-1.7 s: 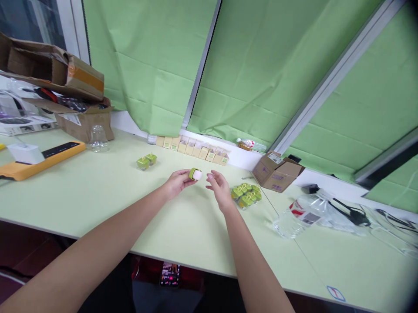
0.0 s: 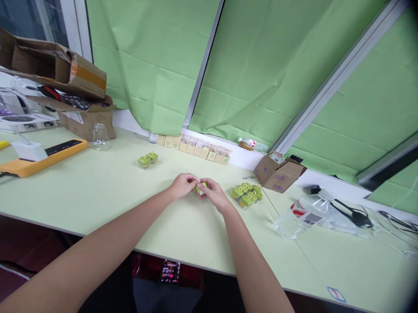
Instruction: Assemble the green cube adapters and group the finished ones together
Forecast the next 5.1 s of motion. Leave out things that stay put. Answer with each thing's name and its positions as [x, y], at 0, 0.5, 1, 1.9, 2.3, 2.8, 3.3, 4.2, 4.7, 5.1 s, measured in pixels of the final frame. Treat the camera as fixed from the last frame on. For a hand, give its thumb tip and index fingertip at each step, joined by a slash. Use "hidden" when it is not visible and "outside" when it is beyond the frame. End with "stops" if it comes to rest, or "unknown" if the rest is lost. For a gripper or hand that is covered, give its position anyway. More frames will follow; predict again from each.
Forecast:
green cube adapter: [201, 187] [206, 186] [201, 182] [198, 185] [199, 187] [204, 188] [264, 212] [259, 202] stops
small clear plastic cover: hidden [185, 174] [193, 185] [193, 187] [199, 191] [203, 192] [262, 215] hidden hidden hidden
left hand: [201, 182]/[201, 185] [191, 179]/[189, 166] [199, 195]/[201, 182] [199, 194]/[201, 185] [201, 188]/[202, 185] [200, 185]/[200, 185] [201, 185]/[200, 188] [199, 187]/[199, 189] [169, 157]/[165, 148] [154, 162]/[152, 155]
right hand: [198, 184]/[197, 183] [204, 180]/[205, 182] [204, 178]/[203, 178] [200, 182]/[198, 183] [200, 182]/[198, 184] [208, 181]/[207, 183] [270, 207]/[267, 208] [265, 202]/[263, 198] [249, 172]/[248, 169] [201, 177]/[198, 173]

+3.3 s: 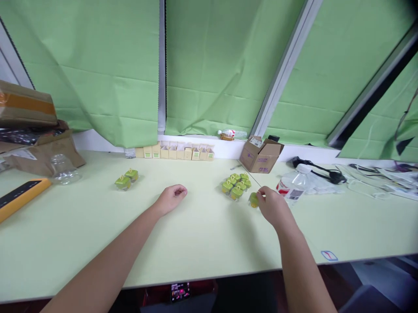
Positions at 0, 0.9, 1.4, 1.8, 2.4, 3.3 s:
green cube adapter: [253, 200] [248, 190] stops
green cube adapter: [123, 182] [123, 182] [126, 179] [129, 177] [139, 177] [140, 177]
left hand: [188, 191]/[187, 194] [186, 193]/[188, 196] [147, 171]/[141, 164] [134, 180]/[130, 174] [149, 178]/[141, 176] [149, 177]/[141, 175]
right hand: [257, 193]/[255, 195] [253, 188]/[251, 185] [230, 166]/[229, 163] [186, 182]/[183, 179] [192, 182]/[188, 182] [191, 183]/[187, 182]

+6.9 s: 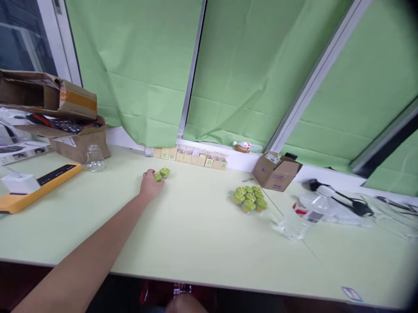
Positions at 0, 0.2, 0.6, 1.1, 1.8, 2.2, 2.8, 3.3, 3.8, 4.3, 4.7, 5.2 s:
green cube adapter: [158, 177] [159, 183] [198, 198] [208, 190] [202, 197] [203, 196] [195, 193] [195, 191] [199, 195] [194, 190] stops
white round insert: hidden hidden hidden hidden hidden [204, 206] [211, 194] [208, 200] stops
small clear plastic cover: hidden hidden [197, 203] [192, 195] [179, 191] stops
left hand: [162, 181]/[156, 173] [163, 190]/[159, 182] [204, 208]/[201, 197] [197, 202]/[194, 190] [197, 204]/[208, 194] [200, 206]/[210, 193] [198, 201]/[201, 189] [199, 198]/[201, 186] [202, 200]/[208, 188] [200, 196]/[199, 185] [201, 198]/[198, 188] [201, 199]/[198, 190]
right hand: [168, 308]/[164, 292] outside [201, 191]/[202, 192] [211, 185]/[211, 189] [198, 201]/[198, 196] [200, 202]/[199, 196] [207, 194]/[206, 191] [204, 193]/[202, 191] [203, 193]/[201, 193] [210, 186]/[209, 187] [213, 185]/[214, 187] [211, 189]/[213, 185]

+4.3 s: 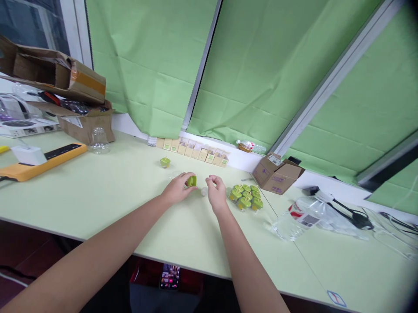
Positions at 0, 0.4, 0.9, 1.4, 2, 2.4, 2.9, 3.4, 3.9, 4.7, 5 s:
left hand: [197, 187]/[197, 177] [197, 190]/[196, 180] [197, 191]/[196, 182] [197, 191]/[196, 182] [196, 192]/[196, 183] [196, 193]/[199, 186] stops
right hand: [208, 179]/[207, 180] [210, 178]/[212, 180] [209, 182]/[211, 178] [211, 178]/[211, 178] [202, 182]/[203, 180] [199, 188]/[197, 186] [199, 188]/[196, 187] [198, 188]/[195, 185] [198, 190]/[193, 189] [197, 187]/[194, 187] [197, 186]/[194, 186]

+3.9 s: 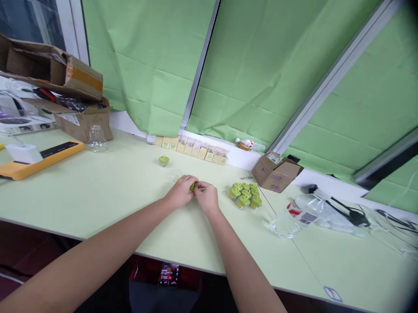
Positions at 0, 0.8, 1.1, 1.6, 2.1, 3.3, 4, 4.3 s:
green cube adapter: [193, 187] [192, 186] [192, 186] [192, 187] [192, 187] [198, 181] stops
left hand: [192, 191]/[200, 185] [193, 190]/[199, 184] [192, 190]/[199, 184] [191, 190]/[199, 186] [193, 190]/[199, 185] [198, 189]/[202, 175] [196, 181]/[194, 182] [196, 178]/[202, 179]
right hand: [197, 188]/[192, 188] [196, 186]/[193, 185] [196, 185]/[193, 185] [197, 187]/[192, 188] [197, 186]/[193, 185] [198, 180]/[199, 181] stops

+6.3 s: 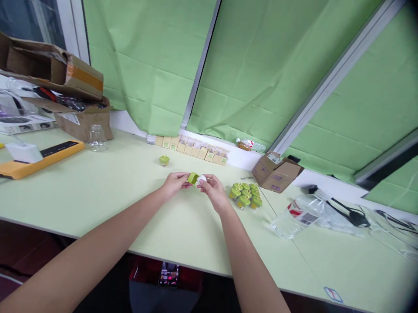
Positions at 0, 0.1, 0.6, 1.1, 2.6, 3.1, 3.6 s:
right hand: [200, 180]/[203, 177] [200, 181]/[202, 176] [197, 182]/[200, 175] [195, 182]/[198, 174] [194, 183]/[194, 178] [194, 182]/[196, 176] [195, 181]/[197, 176]

